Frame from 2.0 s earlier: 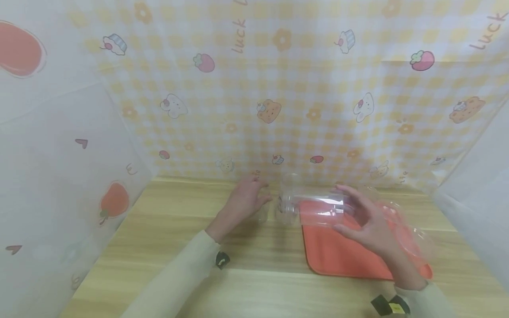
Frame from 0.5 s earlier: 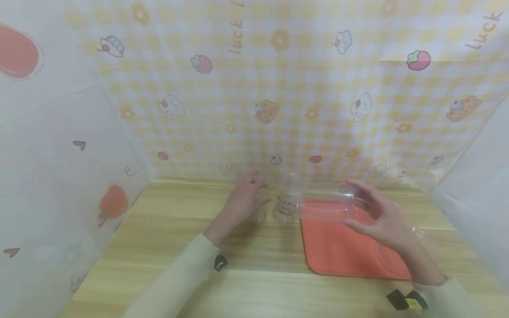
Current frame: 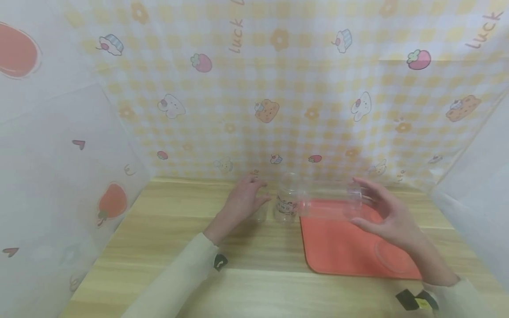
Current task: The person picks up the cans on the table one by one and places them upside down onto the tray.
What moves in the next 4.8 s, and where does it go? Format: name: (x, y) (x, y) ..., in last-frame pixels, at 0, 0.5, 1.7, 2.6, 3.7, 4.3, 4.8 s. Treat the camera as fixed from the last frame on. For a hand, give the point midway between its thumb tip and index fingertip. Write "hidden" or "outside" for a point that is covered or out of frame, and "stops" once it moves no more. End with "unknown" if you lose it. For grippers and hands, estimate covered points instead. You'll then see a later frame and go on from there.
wide clear plastic can: (332, 201) (336, 200) (347, 204) (359, 206) (370, 212) (367, 227) (364, 232)
right hand: (354, 203) (359, 204) (372, 206) (382, 207) (379, 207) (366, 221) (360, 227)

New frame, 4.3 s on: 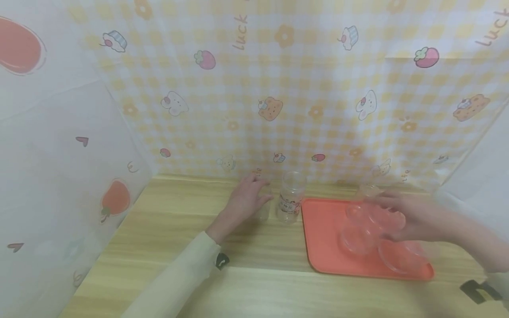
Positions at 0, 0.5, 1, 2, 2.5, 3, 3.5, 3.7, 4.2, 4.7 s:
slim clear plastic can: (259, 201) (259, 201) (259, 201) (259, 201) (259, 201) (257, 201) (251, 201) (249, 202) (245, 207) (244, 212)
left hand: (269, 191) (269, 191) (269, 191) (269, 190) (269, 190) (264, 188) (256, 188) (253, 189) (244, 192) (239, 194)
right hand: (370, 221) (364, 227) (361, 226) (362, 224) (362, 222) (365, 219) (369, 216) (372, 214) (372, 210) (368, 204)

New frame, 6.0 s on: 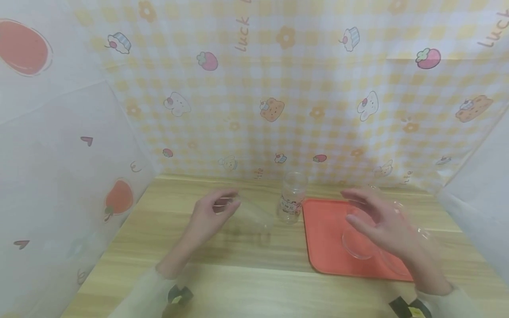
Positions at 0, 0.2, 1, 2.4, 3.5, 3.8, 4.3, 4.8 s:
slim clear plastic can: (246, 215) (247, 215) (257, 215) (273, 216) (281, 220) (283, 220) (287, 219) (294, 217)
left hand: (235, 199) (236, 199) (237, 203) (251, 207) (255, 209) (254, 210) (251, 207) (249, 204)
right hand: (344, 206) (340, 208) (331, 210) (306, 218) (297, 221) (298, 221) (304, 220) (310, 219)

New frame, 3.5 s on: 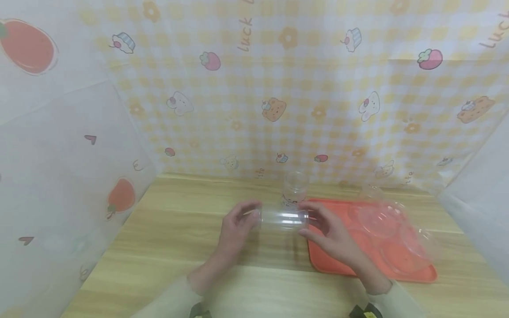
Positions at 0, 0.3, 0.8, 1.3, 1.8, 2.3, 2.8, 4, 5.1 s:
slim clear plastic can: (282, 219) (284, 219) (288, 218) (295, 216) (304, 213) (310, 212) (318, 213) (339, 213) (350, 208)
left hand: (257, 208) (256, 208) (253, 206) (251, 203) (250, 200) (249, 197) (250, 198) (270, 189) (306, 180)
right hand: (298, 220) (299, 220) (305, 219) (311, 218) (319, 216) (325, 215) (334, 215) (360, 212) (371, 207)

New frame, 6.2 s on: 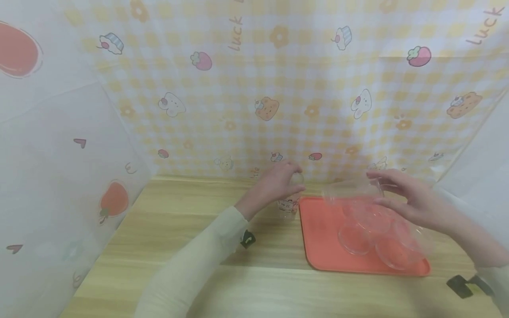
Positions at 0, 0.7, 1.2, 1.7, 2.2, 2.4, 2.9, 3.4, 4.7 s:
slim clear plastic can: (352, 192) (350, 189) (343, 193) (340, 197) (339, 199) (339, 199) (336, 202) stops
right hand: (371, 192) (360, 185) (346, 186) (338, 188) (337, 190) (336, 190) (330, 195) (331, 196) (347, 192)

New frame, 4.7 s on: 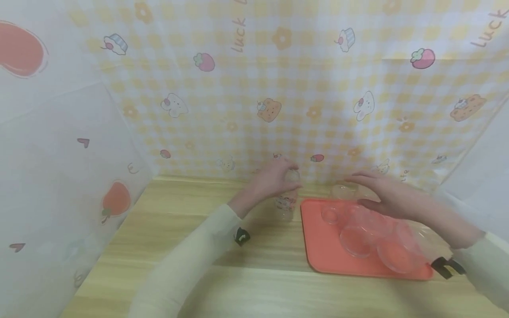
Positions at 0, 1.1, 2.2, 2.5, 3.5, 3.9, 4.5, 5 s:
clear can with floral label: (287, 195) (261, 190) (239, 197) (235, 200) (235, 207) (237, 205) (241, 201) (245, 198)
left hand: (298, 178) (262, 167) (228, 175) (219, 177) (209, 187) (209, 188) (210, 185) (213, 183)
right hand: (349, 194) (379, 198) (402, 204) (400, 206) (385, 206) (376, 204) (368, 201) (360, 198)

